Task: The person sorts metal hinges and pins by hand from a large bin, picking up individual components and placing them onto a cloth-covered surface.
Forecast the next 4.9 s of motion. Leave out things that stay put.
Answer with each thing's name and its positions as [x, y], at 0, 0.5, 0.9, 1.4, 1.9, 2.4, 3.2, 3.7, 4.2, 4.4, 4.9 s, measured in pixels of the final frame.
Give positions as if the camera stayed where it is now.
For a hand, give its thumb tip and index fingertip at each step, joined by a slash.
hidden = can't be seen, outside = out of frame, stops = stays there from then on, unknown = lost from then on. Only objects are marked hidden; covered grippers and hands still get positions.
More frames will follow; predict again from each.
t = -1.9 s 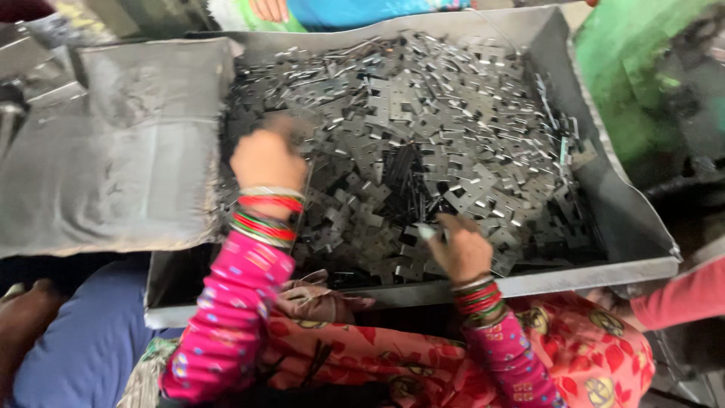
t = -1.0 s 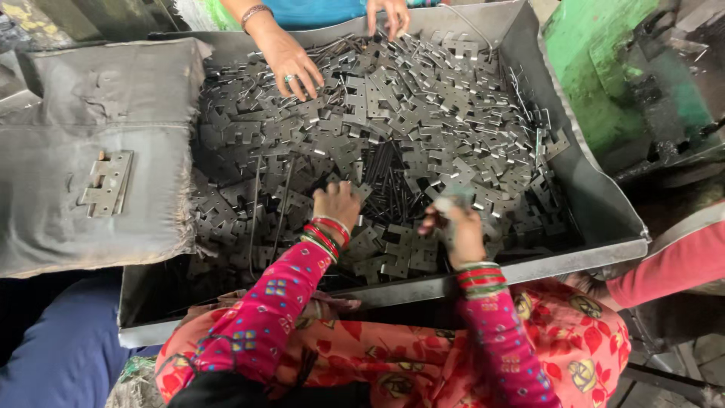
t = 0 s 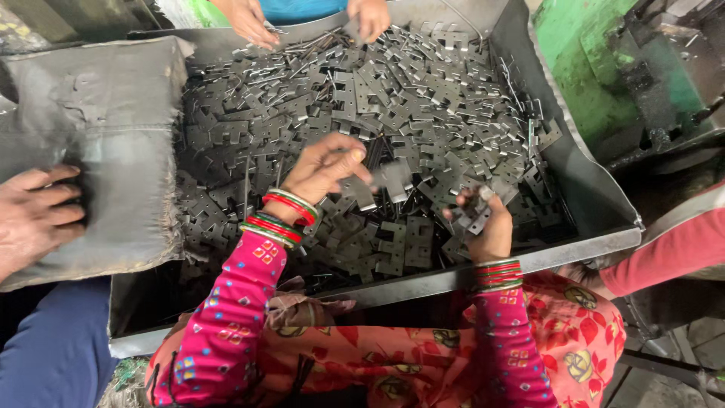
steel hinge: [473, 212] [395, 207] [150, 115] [76, 188] stops
steel hinge leaf: [383, 185] [390, 207] hidden hidden hidden hidden hidden hidden hidden hidden hidden
steel hinge: hidden hidden hidden [406, 235] [454, 199] [428, 196] [383, 192] [39, 173] [27, 202] stops
steel hinge leaf: hidden hidden hidden hidden hidden [382, 221] [381, 192] hidden hidden hidden hidden
steel hinge: hidden hidden hidden hidden hidden hidden hidden [399, 234] [420, 224] [463, 215] [444, 214]
left hand: [357, 160]/[353, 151] [389, 221]/[383, 207] [156, 149]/[152, 148] [230, 152]/[212, 141] [375, 256]/[375, 250] [377, 228]/[367, 224] [369, 206]/[363, 197] [24, 180]/[28, 187] [352, 215]/[349, 208] [366, 237]/[366, 231] [353, 193]/[344, 188]
right hand: [478, 193]/[472, 192] [415, 204]/[392, 202] [389, 271]/[390, 258] [392, 244]/[389, 235] [441, 195]/[431, 194] [378, 200]/[386, 193] [407, 209]/[390, 210] [402, 237]/[425, 233] [436, 207]/[428, 199] [483, 201]/[462, 198] [381, 194]/[386, 190]

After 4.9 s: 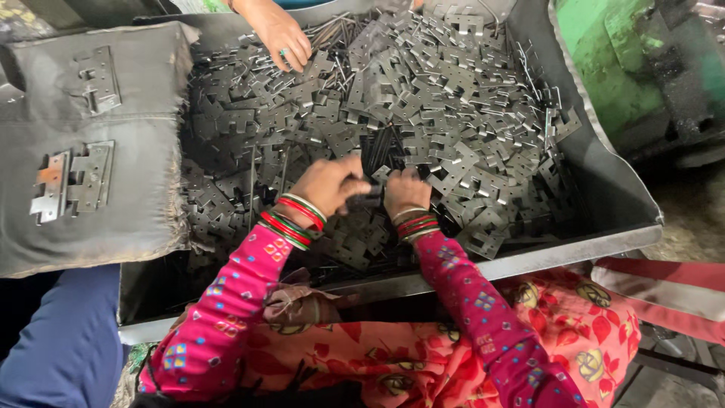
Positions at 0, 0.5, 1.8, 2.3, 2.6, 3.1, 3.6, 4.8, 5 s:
steel hinge: [462, 211] [445, 210] [95, 129] [79, 169] [79, 169] hidden hidden hidden hidden
steel hinge leaf: [367, 190] [342, 134] hidden hidden hidden hidden hidden hidden hidden
steel hinge: hidden hidden [400, 234] [436, 231] [454, 230] [453, 222] [452, 215] [64, 180] [64, 180]
steel hinge leaf: hidden hidden hidden hidden hidden [348, 180] [341, 148] hidden hidden
left hand: [367, 186]/[357, 181] [338, 142]/[338, 116] [116, 138]/[113, 136] [311, 185]/[313, 182] [358, 217]/[353, 207] [347, 167]/[337, 156] [334, 159]/[342, 143] [157, 127]/[146, 127] [339, 177]/[334, 169]
right hand: [394, 187]/[399, 182] [445, 190]/[438, 185] [417, 233]/[424, 217] [454, 221]/[451, 205] [494, 199]/[477, 193] [380, 208]/[392, 204] [467, 192]/[459, 190] [396, 257]/[399, 245] [443, 221]/[425, 221]

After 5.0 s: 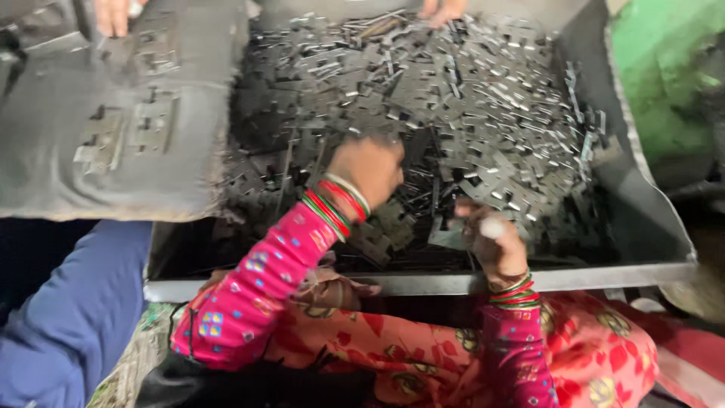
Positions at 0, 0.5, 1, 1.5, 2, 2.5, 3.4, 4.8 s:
steel hinge: [455, 232] [468, 207] [492, 215] [519, 224] [422, 172] [170, 112] [153, 126] hidden
steel hinge leaf: hidden hidden [422, 209] [427, 147] [419, 172] hidden hidden hidden
steel hinge: hidden hidden hidden hidden hidden [477, 197] [499, 208] [536, 206]
steel hinge leaf: hidden hidden hidden hidden hidden hidden [420, 220] [409, 154]
left hand: [388, 168]/[384, 160] [410, 234]/[411, 233] [420, 201]/[427, 182] [409, 162]/[419, 134] [404, 184]/[408, 169] [171, 117]/[153, 108] [409, 224]/[415, 212] [410, 148]/[414, 149]
right hand: [486, 225]/[465, 223] [454, 208]/[457, 208] [438, 212]/[443, 208] [537, 205]/[521, 206] [447, 214]/[445, 200] [469, 205]/[477, 190] [495, 207]/[492, 199] [516, 198]/[520, 192]

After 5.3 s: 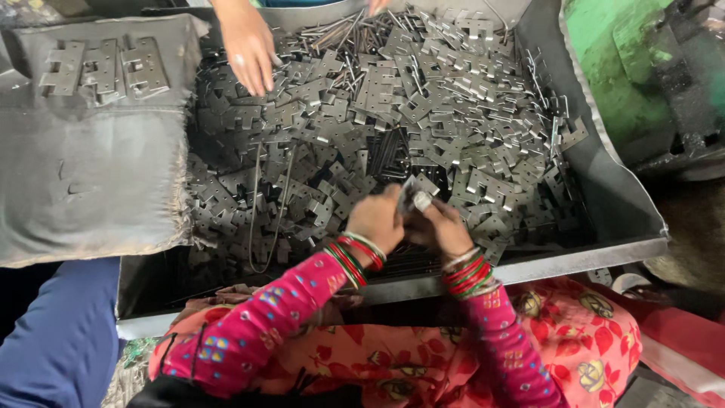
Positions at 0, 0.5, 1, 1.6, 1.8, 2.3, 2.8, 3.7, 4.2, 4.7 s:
steel hinge: [412, 197] [327, 145] [98, 132] [112, 167] stops
steel hinge: hidden hidden [427, 217] [506, 220] [458, 218] [453, 224] [448, 231] [132, 106] [103, 143] [71, 184]
steel hinge leaf: hidden hidden hidden hidden hidden [363, 185] [398, 205] hidden hidden hidden
left hand: [396, 217]/[393, 197] [326, 170]/[327, 158] [100, 145]/[102, 151] [375, 232]/[375, 230] [374, 229]/[374, 227] [369, 156]/[367, 163] [401, 197]/[400, 189] [131, 123]/[130, 128] [126, 115]/[107, 114] [367, 223]/[366, 227]
right hand: [427, 199]/[416, 199] [415, 212]/[420, 198] [435, 222]/[441, 218] [541, 201]/[494, 194] [462, 207]/[446, 212] [391, 248]/[395, 237] [457, 211]/[440, 208] [459, 213]/[465, 199] [483, 217]/[477, 202] [438, 222]/[432, 209]

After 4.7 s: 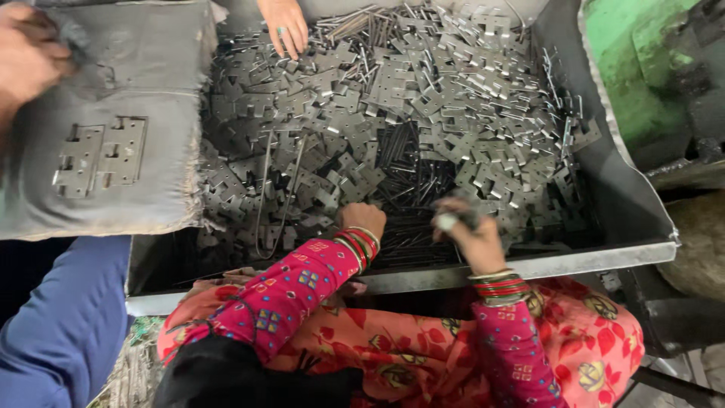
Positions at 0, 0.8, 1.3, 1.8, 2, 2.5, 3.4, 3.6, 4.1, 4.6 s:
steel hinge: [458, 215] [493, 213] [426, 195] [228, 141] [156, 121] [135, 141] stops
steel hinge leaf: hidden [386, 143] [416, 194] hidden hidden hidden hidden hidden hidden hidden
steel hinge: hidden hidden hidden [508, 251] [504, 247] [474, 229] [535, 205] [527, 215] [393, 237] [442, 215]
steel hinge leaf: hidden hidden hidden hidden hidden [379, 180] [394, 159] [385, 148] [388, 152] [438, 215]
left hand: [375, 217]/[374, 221] [372, 138]/[379, 123] [404, 211]/[404, 195] [150, 103]/[151, 113] [148, 123]/[134, 125] [376, 196]/[371, 192] [381, 121]/[394, 140] [392, 143]/[390, 133] [390, 149]/[393, 146] [444, 228]/[430, 200]
right hand: [448, 219]/[442, 205] [495, 196]/[486, 195] [434, 222]/[423, 209] [520, 256]/[529, 235] [520, 241]/[530, 225] [495, 221]/[496, 215] [572, 195]/[554, 185] [565, 199]/[516, 195] [397, 245]/[391, 233] [457, 202]/[434, 208]

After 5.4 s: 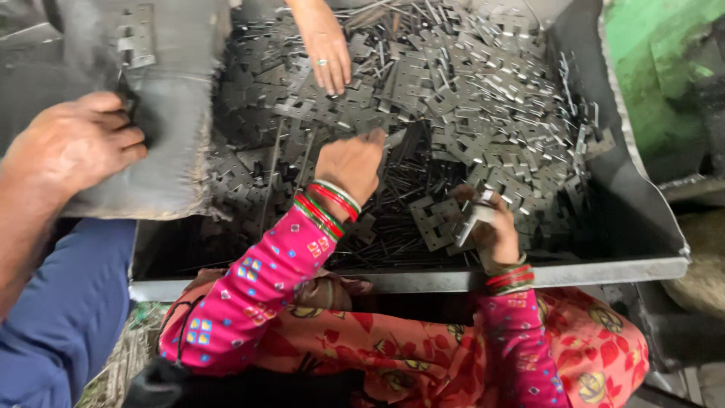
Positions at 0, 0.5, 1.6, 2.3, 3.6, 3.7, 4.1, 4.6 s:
steel hinge: [390, 142] [160, 81] [149, 120] stops
steel hinge: [473, 218] hidden [432, 228] [442, 192] [115, 105] [115, 105] hidden hidden
steel hinge leaf: hidden hidden hidden hidden [487, 202] [514, 216] [468, 214] [427, 204]
left hand: [371, 162]/[375, 142] [167, 100]/[163, 100] [374, 172]/[373, 172] [426, 207]/[423, 195] [270, 87]/[263, 80] [346, 131]/[339, 133] [389, 176]/[391, 168] [386, 175]/[389, 172]
right hand: [471, 213]/[470, 196] [418, 257]/[424, 240] [426, 234]/[430, 219] [458, 208]/[447, 204] [492, 211]/[497, 203] [530, 216]/[521, 202] [455, 215]/[449, 203] [430, 223]/[430, 206]

